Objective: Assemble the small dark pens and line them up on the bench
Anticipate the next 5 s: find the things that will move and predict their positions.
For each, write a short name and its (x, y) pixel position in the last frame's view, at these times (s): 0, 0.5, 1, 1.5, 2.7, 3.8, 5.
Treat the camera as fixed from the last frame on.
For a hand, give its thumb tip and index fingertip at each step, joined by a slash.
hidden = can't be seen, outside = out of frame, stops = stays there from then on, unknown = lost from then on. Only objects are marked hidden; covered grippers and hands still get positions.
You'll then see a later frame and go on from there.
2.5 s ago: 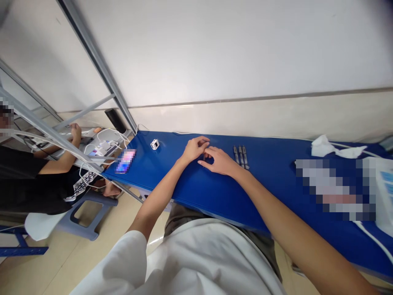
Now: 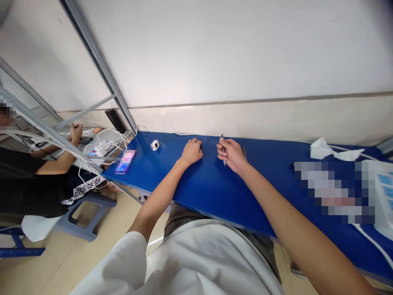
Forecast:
small dark pen: (223, 151) (220, 151) (212, 147) (211, 145) (212, 144) stops
left hand: (198, 148)/(203, 144) (215, 139)/(220, 138) (210, 135)/(211, 136) (211, 137)/(209, 139) (211, 137)/(208, 142) (211, 137)/(211, 138) (212, 138)/(211, 138)
right hand: (218, 137)/(224, 143) (213, 138)/(215, 146) (208, 143)/(209, 151) (207, 144)/(208, 151) (207, 144)/(213, 148) (210, 142)/(210, 148) (212, 140)/(213, 147)

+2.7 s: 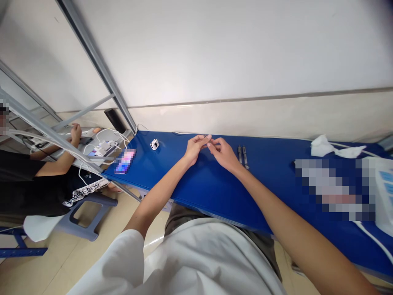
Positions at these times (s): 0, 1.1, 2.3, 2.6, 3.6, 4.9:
small dark pen: (212, 143) (211, 142) (213, 140) (213, 140) (211, 140) (203, 136)
left hand: (211, 136)/(208, 141) (210, 136)/(211, 137) (211, 136)/(211, 137) (212, 137)/(211, 137) (212, 136)/(210, 138) (198, 128)/(197, 129)

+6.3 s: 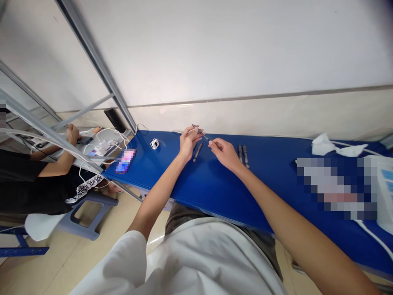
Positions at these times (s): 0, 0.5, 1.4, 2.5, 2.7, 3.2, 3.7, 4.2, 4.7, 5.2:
small dark pen: (203, 135) (204, 136) (210, 138) (212, 141) (210, 139) (204, 135) (206, 136) (211, 138) (212, 140) (214, 141)
left hand: (199, 126)/(198, 126) (201, 127)/(201, 126) (215, 135)/(211, 142) (217, 140)/(212, 146) (214, 137)/(210, 144) (203, 129)/(203, 136) (207, 131)/(206, 139) (215, 137)/(211, 143) (218, 140)/(214, 146) (219, 141)/(217, 144)
right hand: (209, 141)/(211, 148) (209, 141)/(211, 148) (211, 140)/(213, 148) (210, 142)/(217, 144) (210, 142)/(217, 143) (211, 139)/(214, 145) (210, 141)/(213, 148) (209, 141)/(214, 147) (209, 142)/(219, 143) (210, 142)/(219, 143)

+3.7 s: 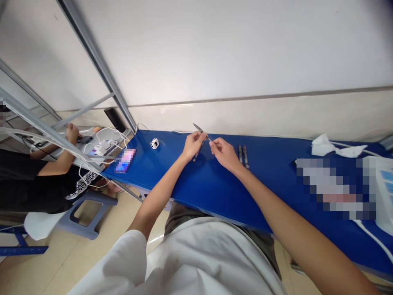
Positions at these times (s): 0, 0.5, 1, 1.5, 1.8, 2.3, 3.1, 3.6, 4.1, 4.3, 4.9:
small dark pen: (206, 136) (211, 138) (213, 140) (214, 140) (214, 141) (214, 140) (213, 141) (212, 140) stops
left hand: (208, 131)/(206, 139) (215, 137)/(211, 143) (218, 140)/(214, 145) (219, 141)/(217, 144) (219, 140)/(217, 146) (218, 138)/(216, 142) (218, 139)/(212, 144) (216, 138)/(211, 143) (214, 136)/(209, 142) stops
right hand: (210, 141)/(213, 148) (209, 141)/(215, 146) (210, 142)/(219, 143) (210, 142)/(219, 143) (210, 141)/(219, 143) (211, 140)/(219, 142) (211, 140)/(216, 145) stops

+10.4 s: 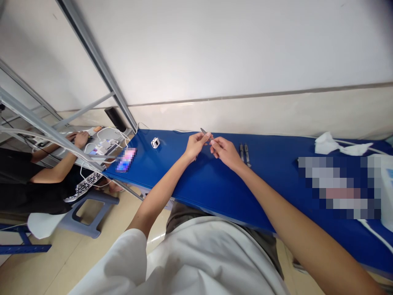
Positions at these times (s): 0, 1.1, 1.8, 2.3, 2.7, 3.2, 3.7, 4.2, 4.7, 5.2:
small dark pen: (211, 138) (232, 136) (238, 147) (238, 147) (237, 148) (238, 144) (239, 140) (208, 148) (207, 153) hidden
small dark pen: (242, 153) (242, 153) (242, 153) (242, 153) (242, 153) (242, 153) (242, 153) (242, 153) (242, 153) (235, 159)
left hand: (212, 132)/(212, 139) (207, 130)/(210, 131) (204, 129)/(207, 132) (204, 129)/(208, 132) (205, 129)/(208, 133) (223, 143)/(222, 142) (226, 150)/(224, 147) (207, 133)/(207, 131) (208, 142)/(211, 139) (206, 146)/(211, 143)
right hand: (210, 140)/(212, 145) (247, 122)/(239, 134) (249, 125)/(247, 140) (253, 125)/(249, 140) (253, 125)/(249, 140) (258, 122)/(248, 140) (262, 121)/(247, 138) (207, 140)/(208, 147) (208, 151)/(209, 153) (230, 145)/(238, 139)

